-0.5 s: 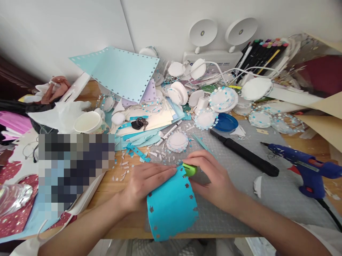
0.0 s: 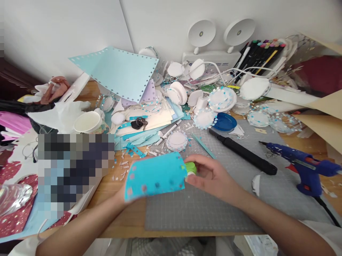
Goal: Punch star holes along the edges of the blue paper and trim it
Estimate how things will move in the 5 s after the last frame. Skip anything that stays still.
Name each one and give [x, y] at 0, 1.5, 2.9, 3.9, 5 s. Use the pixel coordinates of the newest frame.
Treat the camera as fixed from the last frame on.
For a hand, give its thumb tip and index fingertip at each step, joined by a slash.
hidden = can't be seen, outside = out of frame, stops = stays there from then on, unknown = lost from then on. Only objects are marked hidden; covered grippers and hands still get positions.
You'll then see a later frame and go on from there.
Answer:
blue star-punched paper: hidden [161, 156] [161, 171] [160, 176] [156, 206]
green craft punch: [190, 169] [183, 171] [184, 172] [210, 140] [210, 140]
right hand: [185, 178]/[185, 171] [178, 186]/[177, 166] [180, 186]/[179, 176] [194, 181]/[196, 190] [186, 198]/[191, 196]

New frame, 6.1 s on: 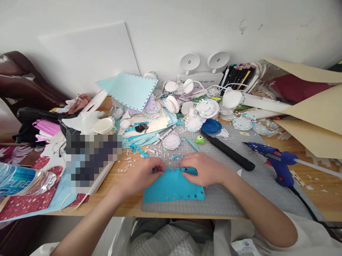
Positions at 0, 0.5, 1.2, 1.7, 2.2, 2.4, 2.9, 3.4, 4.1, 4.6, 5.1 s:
blue star-punched paper: [172, 186] [173, 187] [171, 184] [173, 183] [170, 182] [170, 182] [164, 184] [165, 184] [173, 184] [175, 184] [169, 191]
left hand: [160, 172]/[167, 174] [159, 171]/[164, 176] [168, 188]/[169, 173] [172, 189]/[171, 172] [186, 192]/[178, 170] [180, 191]/[174, 171] [143, 171]/[154, 172] [150, 179]/[157, 170] [179, 195]/[174, 169] [173, 194]/[173, 170] [166, 198]/[169, 175]
right hand: [185, 174]/[188, 175] [178, 172]/[182, 177] [184, 182]/[175, 173] [187, 182]/[179, 175] [190, 183]/[179, 176] [190, 180]/[180, 180] [189, 180]/[179, 181] [188, 180]/[177, 173] [190, 180]/[178, 173] [205, 192]/[189, 181] [203, 201]/[185, 190]

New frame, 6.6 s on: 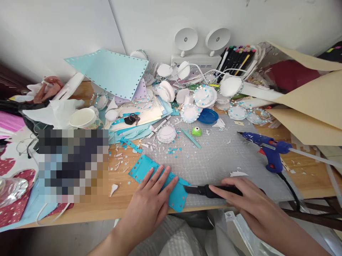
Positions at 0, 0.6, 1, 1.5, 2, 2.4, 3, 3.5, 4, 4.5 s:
blue star-punched paper: [167, 185] [170, 188] [173, 189] [171, 188] [172, 189] [170, 189] [170, 191] [171, 198] [172, 198] [173, 202]
black utility knife: [219, 191] [213, 189] [212, 183] [212, 183] [208, 177] [211, 184] [205, 180] [209, 187] stops
left hand: [165, 197]/[179, 179] [165, 197]/[178, 177] [165, 197]/[177, 177] [166, 197]/[176, 174] [165, 197]/[176, 174] [168, 198]/[174, 174] [167, 196]/[171, 171] [166, 199]/[171, 173] [166, 198]/[171, 172] [160, 200]/[180, 191]
right hand: [238, 202]/[208, 187] [233, 200]/[206, 185] [227, 190]/[201, 181] [223, 186]/[198, 180] [218, 180]/[195, 175] [223, 188]/[199, 182] [216, 184]/[192, 178] [224, 196]/[197, 187] [218, 192]/[196, 184] [222, 193]/[198, 185]

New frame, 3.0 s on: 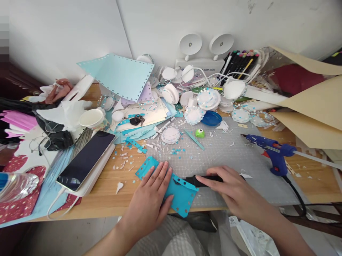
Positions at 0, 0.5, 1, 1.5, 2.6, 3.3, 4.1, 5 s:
blue star-punched paper: [174, 191] [176, 197] [176, 197] [178, 201] hidden [177, 196] stops
black utility knife: [209, 181] [213, 188] [213, 187] [214, 187] [210, 182] [206, 181] [204, 178] [200, 179]
left hand: [172, 196]/[175, 170] [171, 198]/[176, 173] [171, 197]/[175, 171] [165, 199]/[185, 190] unknown
right hand: [221, 185]/[196, 178] [228, 197]/[202, 187] [223, 193]/[200, 184] [226, 194]/[202, 185] [220, 187]/[195, 181] [221, 187]/[194, 180] [214, 181]/[190, 177] [213, 184]/[190, 178]

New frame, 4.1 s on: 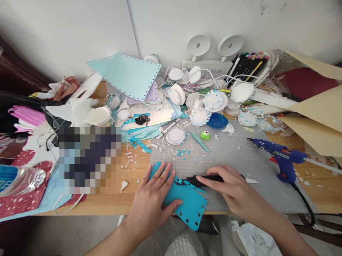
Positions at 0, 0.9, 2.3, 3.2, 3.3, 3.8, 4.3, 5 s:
blue star-punched paper: [181, 197] [179, 199] [181, 200] [180, 197] [180, 197] [181, 199] [189, 211] [211, 201]
black utility knife: [209, 181] [205, 181] [205, 179] [208, 179] [205, 178] [228, 160] [243, 163] [243, 163]
left hand: [178, 199]/[178, 172] [179, 203]/[172, 166] [176, 203]/[176, 178] [173, 200]/[175, 175] [174, 199]/[175, 174] [171, 178]/[173, 177] [176, 191]/[178, 194] [152, 179]/[154, 177]
right hand: [218, 184]/[194, 178] [218, 187]/[194, 179] [214, 186]/[189, 177] [220, 185]/[194, 175] [218, 184]/[193, 174] [234, 169]/[227, 154] [189, 204]/[191, 173] [224, 199]/[224, 190]

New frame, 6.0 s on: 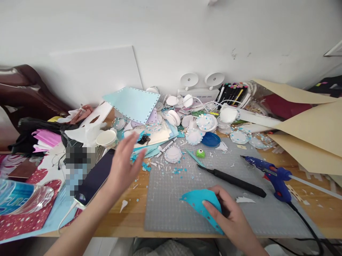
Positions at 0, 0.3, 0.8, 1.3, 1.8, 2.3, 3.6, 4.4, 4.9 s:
blue star-punched paper: [203, 204] [186, 184] [166, 187] [168, 191] [165, 196] [166, 201] [168, 199] [168, 202] [168, 208]
green craft punch: [200, 153] [200, 153] [194, 152] [188, 181] [180, 171] [178, 177] [176, 177] [176, 178] [176, 181]
left hand: [147, 153]/[144, 137] [182, 194]/[181, 198] [158, 181]/[150, 188] [168, 171]/[161, 185] [170, 177]/[165, 192] [172, 179]/[168, 191] [169, 178]/[162, 189] [169, 182]/[162, 191] [178, 198]/[165, 188]
right hand: [204, 200]/[206, 201] [194, 166]/[191, 169] [192, 155]/[193, 151] [174, 183]/[186, 191] [179, 175]/[174, 170] [174, 188]/[174, 177] [175, 183]/[173, 175] [174, 188]/[173, 178] [172, 191]/[172, 183]

